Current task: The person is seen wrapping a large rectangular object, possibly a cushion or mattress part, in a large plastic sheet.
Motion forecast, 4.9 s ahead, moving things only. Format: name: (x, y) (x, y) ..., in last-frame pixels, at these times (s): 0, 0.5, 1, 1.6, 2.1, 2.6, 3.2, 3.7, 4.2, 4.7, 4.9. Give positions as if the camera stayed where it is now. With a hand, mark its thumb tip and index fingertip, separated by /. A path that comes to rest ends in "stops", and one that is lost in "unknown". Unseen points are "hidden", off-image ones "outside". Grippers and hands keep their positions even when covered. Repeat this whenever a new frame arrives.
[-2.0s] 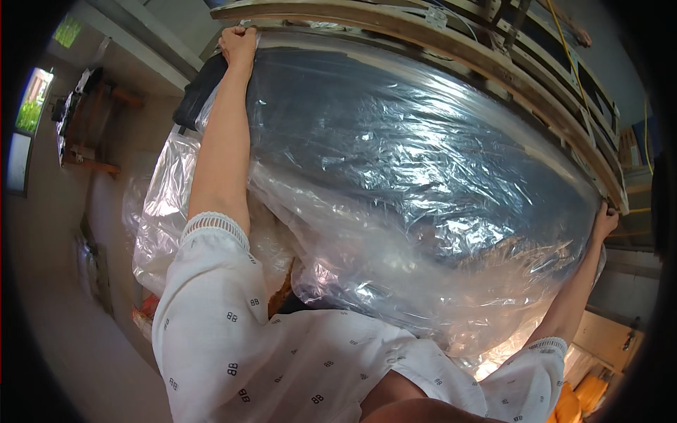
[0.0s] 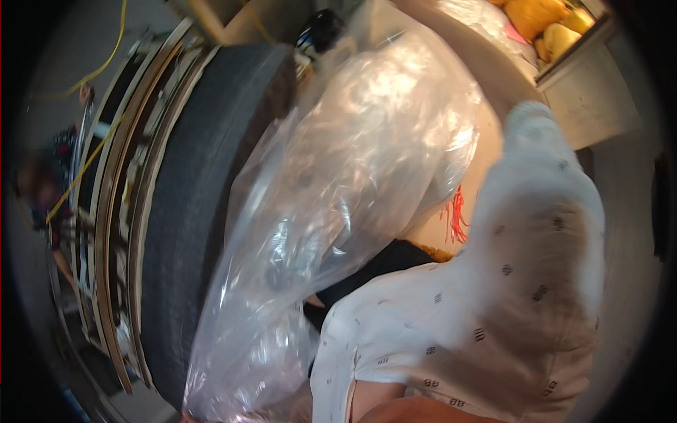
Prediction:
large clear plastic sheet: (323, 206) (282, 228) (241, 298) (241, 329) (222, 324) (249, 300) (271, 247) (259, 240) (264, 249) (231, 256) (230, 248)
left hand: (170, 395)/(173, 397) (185, 409)/(190, 410) (151, 369)/(154, 372) (146, 366)/(149, 366) (142, 358)/(142, 358) (143, 361)/(143, 361) (171, 400)/(174, 402) (170, 402)/(171, 403) outside (158, 395)/(159, 395) (147, 383)/(148, 382)
right hand: outside/(402, 3) (247, 69)/(247, 50) (200, 64)/(195, 56) (191, 354)/(190, 351) (251, 116)/(224, 115) outside (270, 93)/(265, 75) (228, 75)/(234, 70) (216, 82)/(218, 77) (210, 55)/(213, 52) (204, 59)/(208, 57)

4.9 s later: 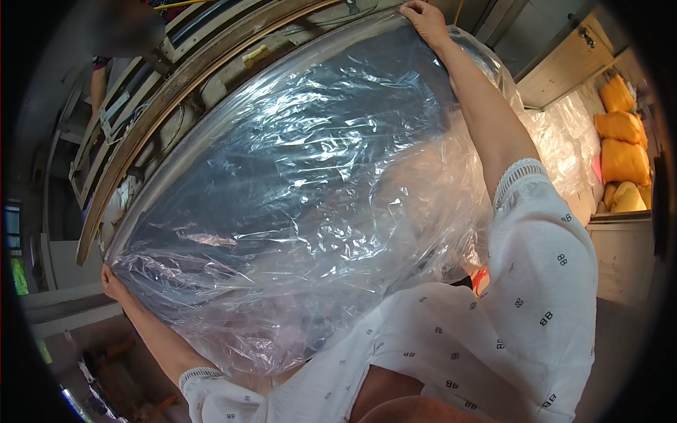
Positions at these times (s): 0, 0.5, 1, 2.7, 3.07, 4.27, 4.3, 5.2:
large clear plastic sheet: (312, 190) (311, 185) (309, 187) (362, 215) (346, 210) (325, 252) (332, 245) (366, 196)
left hand: (105, 264)/(106, 263) (102, 263)/(104, 266) (101, 265)/(103, 265) (167, 248)/(164, 244) (173, 204)/(169, 200) (150, 210)/(145, 210) (149, 213)/(144, 214) (137, 272)/(133, 275)
right hand: (405, 11)/(407, 12) (410, 4)/(422, 5) (410, 8)/(421, 12) (456, 51)/(448, 32) (451, 29)/(450, 22) (616, 113)/(611, 127) (609, 97)/(604, 104) (505, 83)/(502, 86)

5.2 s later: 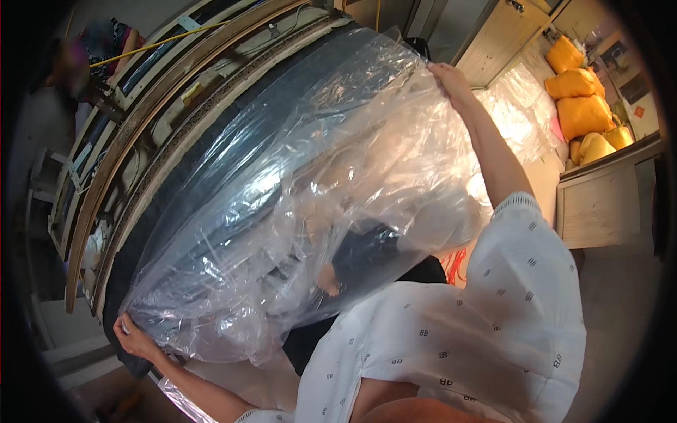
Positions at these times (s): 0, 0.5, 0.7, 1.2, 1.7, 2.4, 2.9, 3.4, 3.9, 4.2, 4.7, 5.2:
large clear plastic sheet: (307, 201) (310, 190) (307, 187) (309, 215) (320, 222) (317, 224) (321, 219) (327, 212) (329, 209) (330, 210) (319, 213) (318, 220)
left hand: (122, 315)/(120, 318) (122, 317)/(120, 322) (121, 319)/(120, 323) (120, 411)/(118, 412) outside outside (168, 418)/(164, 416) (156, 395)/(155, 393) (155, 379)/(155, 376) (151, 379)/(152, 375) (149, 383)/(150, 379) (141, 389)/(143, 383)
right hand: (430, 65)/(429, 69) (401, 36)/(403, 34) (390, 24)/(393, 22) (355, 72)/(357, 68) (359, 83)/(361, 79) (352, 72)/(356, 61) (360, 59)/(363, 45) (373, 53)/(377, 46) (368, 64)/(351, 59) (361, 67)/(367, 68) (365, 47)/(366, 40) (391, 117)/(384, 105)

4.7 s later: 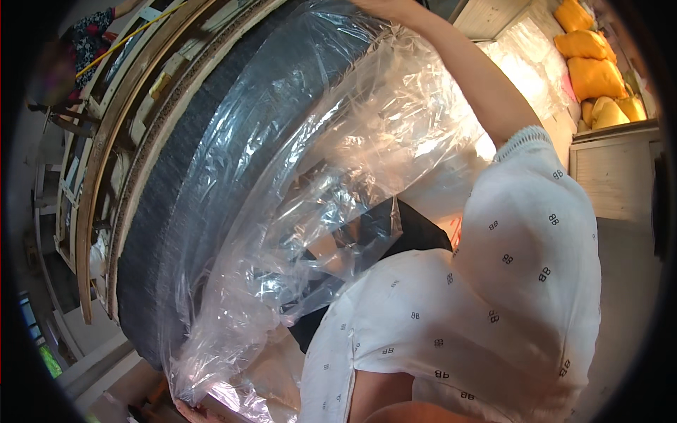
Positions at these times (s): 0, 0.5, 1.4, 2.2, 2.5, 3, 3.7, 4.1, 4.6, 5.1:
large clear plastic sheet: (307, 190) (308, 198) (284, 196) (230, 214) (219, 237) (211, 245) (202, 245) (171, 298) (195, 355) (213, 346)
left hand: (169, 376)/(170, 371) (163, 383)/(164, 377) (185, 402)/(183, 397) (130, 372)/(127, 369) (119, 333)/(119, 332) (108, 312)/(109, 312) (106, 322)/(110, 318) (104, 366)/(105, 359) (168, 419)/(165, 413) (219, 385)/(220, 379)
right hand: (338, 1)/outside (380, 76)/(371, 63) (300, 18)/(308, 12) outside outside outside outside outside (241, 409)/(239, 397) (228, 388)/(229, 380)

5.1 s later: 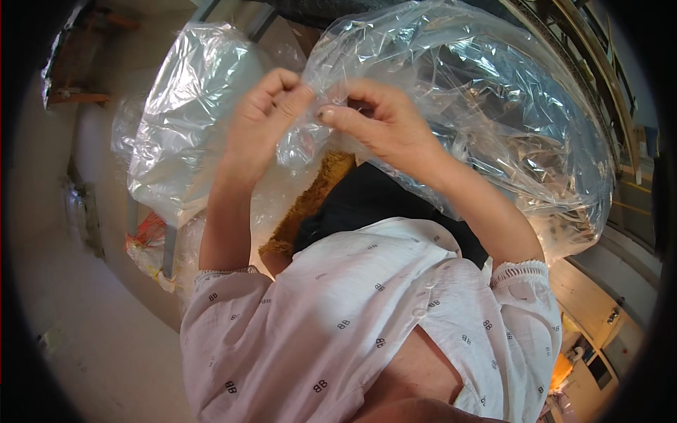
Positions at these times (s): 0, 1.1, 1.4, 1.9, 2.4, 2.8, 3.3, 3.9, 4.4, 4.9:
large clear plastic sheet: (450, 111) (525, 142) (513, 147) (549, 195) (555, 218) (553, 225) (567, 230) (578, 227) (541, 168) (515, 129)
left hand: (303, 90)/(312, 91) (235, 51)/(230, 62) (209, 48)/(204, 57) outside (582, 204)/(586, 198) (571, 205)/(574, 199) (586, 202)/(583, 197) (603, 203)/(600, 197) (558, 101)/(549, 95) (553, 33)/(538, 27)
right hand: (327, 113)/(326, 110) (595, 177)/(588, 170) (595, 172)/(594, 180) (585, 206)/(582, 197) (565, 232)/(575, 207) (562, 237)/(572, 213) (603, 220)/(595, 213) (608, 219)/(602, 206) (606, 154)/(605, 151) (593, 103)/(593, 106)

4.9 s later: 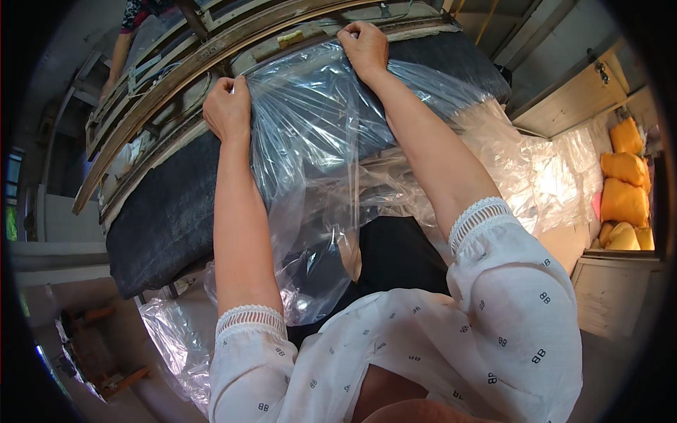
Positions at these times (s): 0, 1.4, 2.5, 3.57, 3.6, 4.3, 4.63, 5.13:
large clear plastic sheet: (328, 164) (355, 194) (406, 185) (381, 231) (385, 230) (409, 169) (385, 158) (346, 173)
left hand: (239, 75)/(235, 85) (245, 226)/(257, 234) (420, 135)/(422, 120) (338, 162)/(342, 148) (334, 159)/(337, 143) (111, 263)/(110, 264) (107, 281)/(107, 284) (113, 247)/(114, 250)
right hand: (342, 34)/(347, 33) (354, 125)/(349, 115) (427, 177)/(422, 136) (452, 221)/(454, 218) (456, 236)/(459, 227) (573, 36)/(580, 26) (483, 68)/(484, 57) (477, 52)/(479, 42)

